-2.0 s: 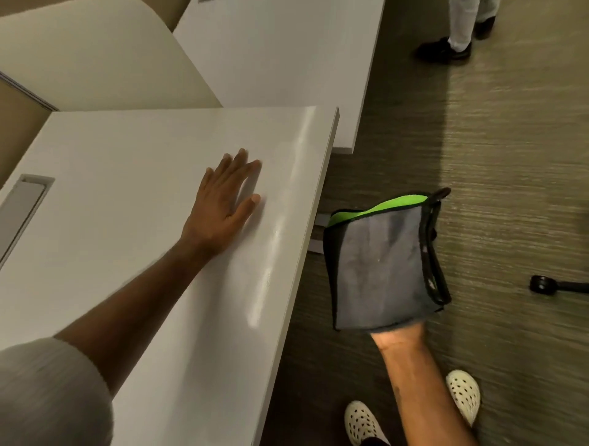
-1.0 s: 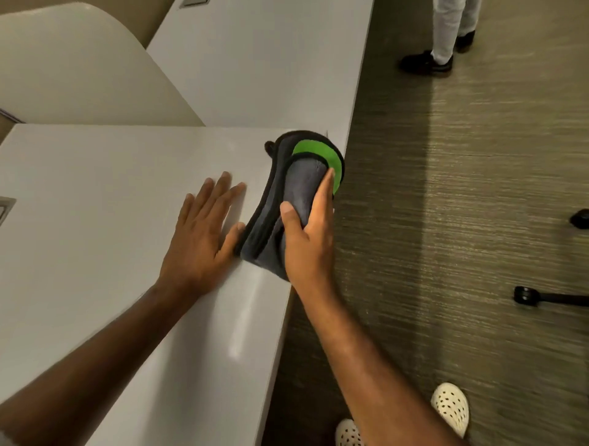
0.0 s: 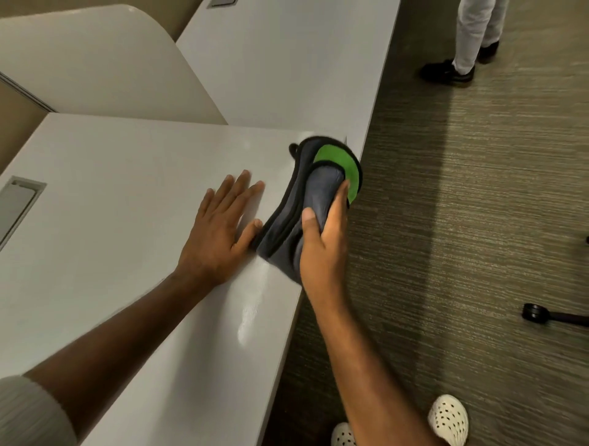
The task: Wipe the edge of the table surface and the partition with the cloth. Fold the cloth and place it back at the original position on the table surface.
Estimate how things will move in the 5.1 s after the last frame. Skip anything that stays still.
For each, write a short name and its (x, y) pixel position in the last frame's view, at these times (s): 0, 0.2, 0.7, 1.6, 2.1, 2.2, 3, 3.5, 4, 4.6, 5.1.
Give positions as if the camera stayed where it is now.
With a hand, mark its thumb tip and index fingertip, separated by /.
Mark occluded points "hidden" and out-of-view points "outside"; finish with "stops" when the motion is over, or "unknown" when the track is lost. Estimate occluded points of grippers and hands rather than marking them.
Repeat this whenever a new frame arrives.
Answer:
gray and green cloth: (311, 206) (315, 190) (316, 178) (319, 178) (290, 261) (301, 225) (291, 253) (323, 155) (321, 139) (326, 129) (234, 41)
left hand: (257, 217)/(257, 181) (258, 216)/(256, 181) (257, 217)/(257, 180) (257, 218)/(256, 182) (255, 219)/(255, 183) (254, 219)/(254, 183) (255, 218)/(256, 181) (256, 216)/(256, 179) (256, 216)/(256, 176) (256, 213)/(251, 170) (226, 182)/(228, 148)
right hand: (309, 205)/(347, 179) (312, 187)/(349, 164) (318, 174)/(351, 151) (320, 175)/(354, 151) (292, 265)/(330, 229) (302, 230)/(337, 201) (293, 256)/(331, 223) (326, 153)/(355, 131) (330, 137)/(340, 115) (327, 109)/(316, 112) outside/(224, 14)

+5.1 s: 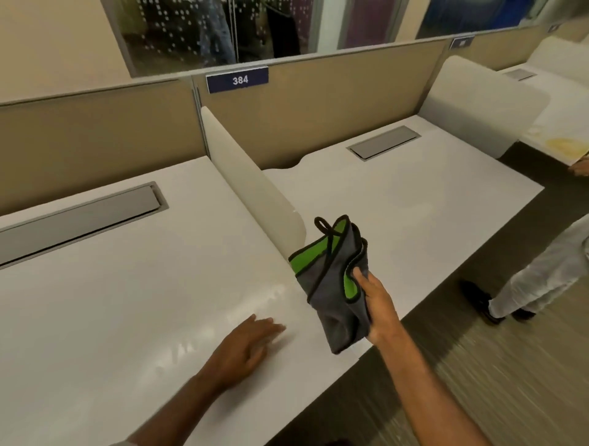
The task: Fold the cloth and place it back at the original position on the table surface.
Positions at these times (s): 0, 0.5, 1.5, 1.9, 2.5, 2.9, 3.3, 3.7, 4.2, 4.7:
gray and green cloth: (334, 283) (278, 260) (197, 306) (195, 328) (184, 302) (203, 294) (206, 283) (193, 321) (200, 316) (180, 317)
left hand: (268, 339)/(285, 323) (243, 264)/(248, 267) (139, 299)/(153, 285) (132, 327)/(153, 300) (136, 304)/(141, 277) (110, 307)/(141, 283) (85, 295)/(132, 272) (129, 311)/(143, 286) (141, 314)/(150, 283) (173, 298)/(169, 263)
right hand: (351, 270)/(340, 264) (302, 236)/(272, 240) (235, 289)/(225, 266) (220, 314)/(213, 283) (194, 298)/(198, 248) (281, 260)/(231, 262) (248, 271)/(220, 273) (247, 282)/(219, 280) (239, 340)/(223, 284) (185, 333)/(172, 260)

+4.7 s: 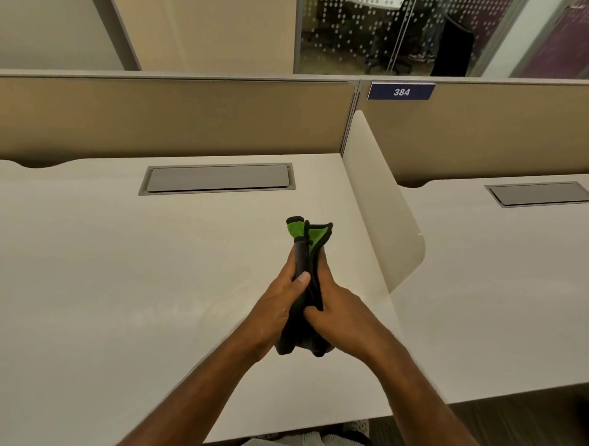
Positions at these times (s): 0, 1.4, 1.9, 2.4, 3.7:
gray and green cloth: (306, 285) (276, 250) (279, 267) (280, 262) (326, 180)
left hand: (310, 268)/(310, 239) (258, 234)/(272, 233) (277, 259)/(271, 249) (275, 255)/(275, 243) (319, 173)/(313, 175)
right hand: (302, 299)/(314, 237) (299, 244)/(300, 229) (300, 263)/(304, 237) (298, 266)/(307, 234) (342, 178)/(341, 169)

